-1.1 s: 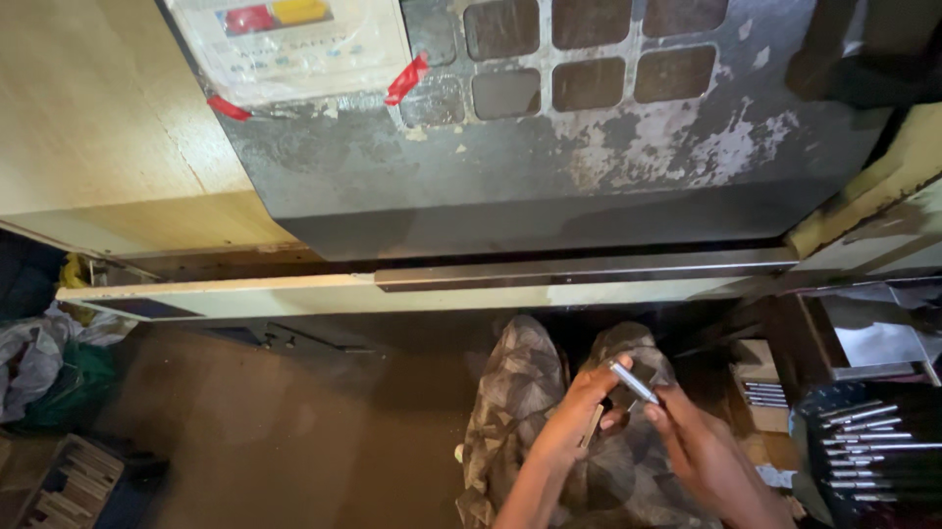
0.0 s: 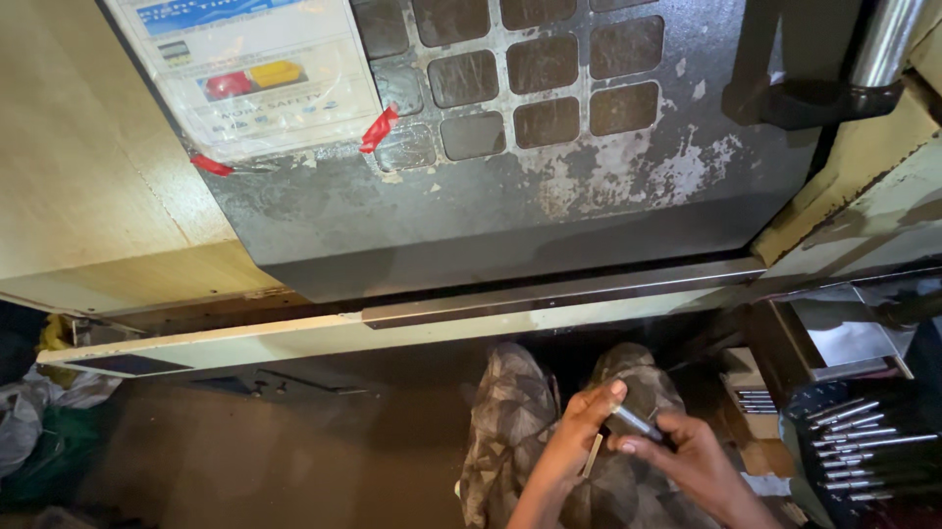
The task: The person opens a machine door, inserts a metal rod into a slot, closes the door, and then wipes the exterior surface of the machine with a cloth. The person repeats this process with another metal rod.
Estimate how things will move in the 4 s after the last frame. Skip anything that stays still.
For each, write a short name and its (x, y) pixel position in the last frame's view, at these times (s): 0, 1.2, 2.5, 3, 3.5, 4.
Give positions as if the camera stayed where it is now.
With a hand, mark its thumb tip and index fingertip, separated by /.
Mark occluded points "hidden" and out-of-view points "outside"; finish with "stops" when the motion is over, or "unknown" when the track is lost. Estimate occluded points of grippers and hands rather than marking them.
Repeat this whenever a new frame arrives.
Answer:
machined steel rod: (639, 425) (714, 376) (637, 399) (630, 417) (649, 459) (655, 398)
light square metal snap gauge: (592, 456) (645, 386) (619, 406) (621, 423) (631, 450) (589, 408)
dark flat metal gauge: (621, 423) (572, 360) (583, 441) (572, 451) (564, 448) (558, 446)
left hand: (620, 388)/(625, 410) (560, 361)/(569, 357) (615, 372)/(619, 396) (625, 383)/(631, 409) (626, 415)/(627, 445) (576, 382)/(584, 403)
right hand: (629, 445)/(626, 440) (683, 377)/(670, 380) (650, 414)/(645, 403) (653, 425)/(649, 451) (645, 485)/(639, 461) (639, 410)/(639, 409)

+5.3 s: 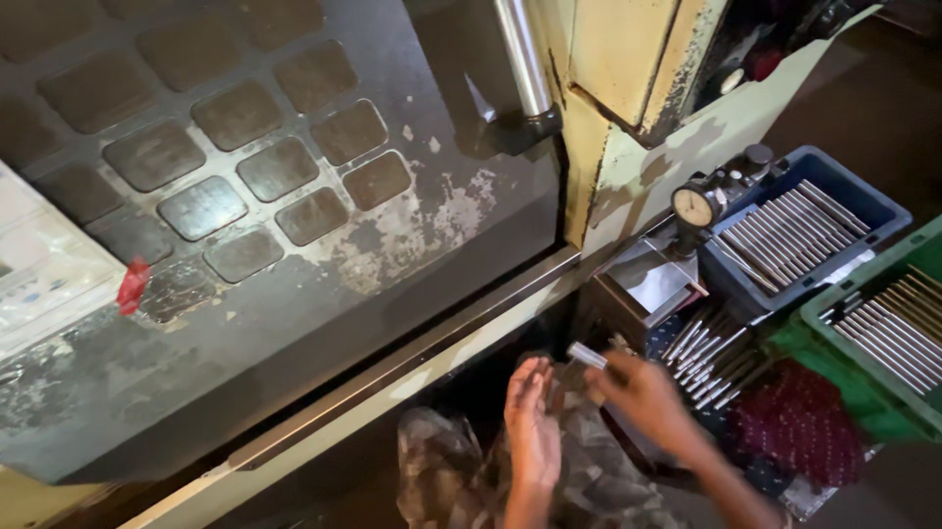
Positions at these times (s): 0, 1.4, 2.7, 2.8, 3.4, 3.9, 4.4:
shiny steel rod: hidden hidden (646, 371) (638, 366) (588, 344) (399, 131) (361, 132)
left hand: (534, 384)/(532, 366) (663, 378)/(648, 362) (664, 387)/(657, 363) (645, 380)/(640, 360) (480, 298)/(466, 270) (314, 112)/(229, 78) (322, 126)/(261, 87)
right hand: (589, 374)/(593, 373) (706, 274)/(719, 261) (649, 357)/(629, 359) (657, 355)/(637, 355) (561, 332)/(538, 309) (371, 119)/(364, 77) (337, 121)/(329, 81)

